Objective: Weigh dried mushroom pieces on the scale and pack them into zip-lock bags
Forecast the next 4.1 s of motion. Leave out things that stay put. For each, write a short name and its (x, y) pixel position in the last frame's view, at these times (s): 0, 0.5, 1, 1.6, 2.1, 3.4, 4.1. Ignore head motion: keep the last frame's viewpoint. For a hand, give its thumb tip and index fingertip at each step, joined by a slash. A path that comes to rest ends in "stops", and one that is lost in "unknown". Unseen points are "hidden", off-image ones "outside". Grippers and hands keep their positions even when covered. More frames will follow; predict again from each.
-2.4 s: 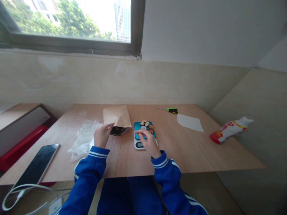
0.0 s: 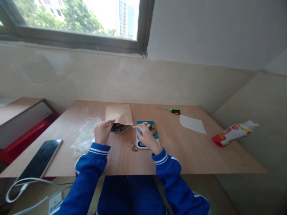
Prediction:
clear zip-lock bag with red seal: hidden hidden hidden hidden (95, 138) (136, 138) (119, 137)
small dried mushroom piece: (133, 146) (130, 145) (139, 125) stops
left hand: (113, 123)/(114, 120) (112, 123)/(113, 121) (112, 122)/(112, 120) (111, 130)/(114, 127) (103, 142)/(100, 138) (130, 150)/(127, 138) (112, 145)/(107, 133)
right hand: (138, 131)/(132, 129) (131, 147)/(125, 146) (139, 123)/(136, 120) (141, 132)/(137, 131) (165, 157)/(158, 155) (148, 148)/(142, 154) (130, 144)/(127, 142)

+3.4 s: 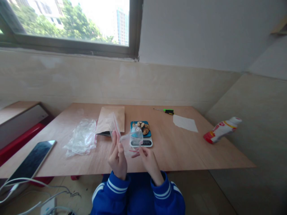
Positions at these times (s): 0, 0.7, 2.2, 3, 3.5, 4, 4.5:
clear zip-lock bag with red seal: (127, 136) (111, 135) (128, 130) (128, 134) (124, 132) (125, 133) (126, 136)
small dried mushroom piece: (134, 126) (134, 126) (134, 126) (134, 126) (134, 126) (134, 126) (127, 127)
handful of dark dried mushroom pieces: (144, 131) (144, 131) (144, 132) (134, 133) (123, 137) (124, 138) (125, 139)
handful of tan dried mushroom pieces: (142, 125) (142, 125) (142, 125) (142, 125) (139, 129) (142, 126) (131, 127)
left hand: (120, 146)/(117, 135) (103, 142)/(98, 130) (127, 134)/(126, 127) (124, 134)/(122, 127) (115, 133)/(115, 129) (117, 134)/(119, 129) (121, 134)/(120, 129)
right hand: (138, 145)/(134, 151) (122, 142)/(119, 140) (142, 135)/(142, 130) (127, 132)/(129, 129) (132, 133)/(133, 121) (140, 127)/(139, 123) (125, 127)/(127, 122)

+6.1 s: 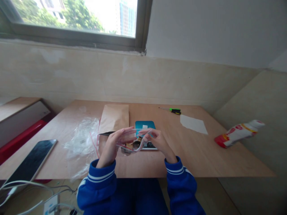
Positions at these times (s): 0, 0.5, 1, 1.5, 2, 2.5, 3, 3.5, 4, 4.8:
clear zip-lock bag with red seal: (131, 142) (140, 142) (143, 148) (145, 150) (142, 150) (143, 153) (138, 153) (138, 154) (139, 155) (137, 158)
handful of dark dried mushroom pieces: (128, 148) (133, 146) (135, 153) (136, 154) (134, 154) (135, 157) (132, 158) (132, 158) (134, 159) hidden
handful of tan dried mushroom pieces: (137, 144) (147, 145) (149, 153) (152, 154) (150, 154) (149, 157) (144, 158) (144, 159) (145, 159) hidden
left hand: (126, 129)/(134, 127) (130, 134)/(132, 134) (127, 137)/(129, 141) (127, 139)/(127, 143) (122, 139)/(125, 142) (129, 143)/(129, 144) (128, 145)/(128, 146) (129, 145)/(130, 145) (132, 147)/(131, 148) (133, 147)/(134, 149)
right hand: (145, 134)/(139, 134) (157, 132)/(153, 134) (163, 139)/(156, 143) (167, 140)/(161, 142) (157, 141)/(153, 143) (154, 144)/(152, 145) (150, 147)/(149, 148) (147, 144)/(147, 149) (147, 143)/(144, 149) (139, 145)/(138, 150)

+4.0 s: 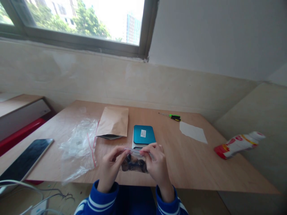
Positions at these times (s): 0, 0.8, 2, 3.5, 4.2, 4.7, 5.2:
brown kraft paper pouch: (113, 122) (113, 122) (113, 122) (113, 122) (113, 122) (114, 122) (118, 117)
clear zip-lock bag with red seal: (135, 161) (133, 163) (128, 159) (131, 158) (138, 153) (152, 143) (165, 134)
handful of dark dried mushroom pieces: (129, 165) hidden hidden (125, 160) (132, 158) (148, 145) (161, 133)
handful of tan dried mushroom pieces: (141, 165) hidden hidden (137, 161) (144, 157) (157, 145) (169, 135)
left hand: (128, 152)/(128, 152) (130, 152)/(131, 153) (122, 149)/(121, 151) (122, 149)/(122, 150) (120, 142)/(127, 145) (106, 135)/(111, 127) (114, 119)/(116, 119)
right hand: (144, 149)/(141, 154) (135, 150)/(134, 155) (129, 150)/(128, 152) (143, 149)/(139, 154) (151, 148)/(149, 148) unknown

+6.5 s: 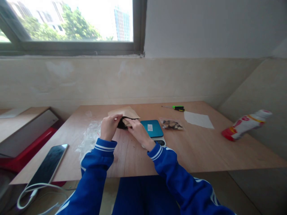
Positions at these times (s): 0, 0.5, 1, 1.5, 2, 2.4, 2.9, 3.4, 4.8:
pale dried mushroom slices: (126, 122) (151, 125) (149, 128) stops
pale dried mushroom wedges: hidden hidden hidden hidden (124, 122) (144, 123) (148, 126) (160, 122) (156, 128)
left hand: (121, 116)/(122, 115) (119, 115)/(121, 114) (122, 117)/(123, 116) (121, 120)/(123, 119) (120, 116)/(121, 116) (117, 114)/(119, 113) (117, 115)/(118, 114) (117, 116)/(118, 115) (119, 126)/(120, 126)
right hand: (129, 125)/(124, 119) (153, 126)/(149, 120) (130, 129)/(123, 124) (129, 126)/(125, 125) (128, 126)/(122, 124) (146, 127)/(144, 122) (149, 130)/(147, 129) (162, 121)/(161, 118) (159, 127)/(160, 129)

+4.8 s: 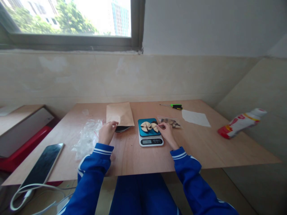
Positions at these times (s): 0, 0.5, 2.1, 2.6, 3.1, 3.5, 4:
left hand: (116, 125)/(118, 124) (116, 125)/(117, 125) (117, 119)/(118, 117) (118, 121)/(120, 119) (118, 122)/(120, 121) (116, 122)/(118, 120) (115, 120)/(116, 119)
right hand: (157, 125)/(158, 127) (159, 125)/(158, 126) (121, 127)/(115, 126) (122, 121)/(119, 118) (123, 126)/(120, 125) (123, 127)/(121, 123) (145, 127)/(141, 125)

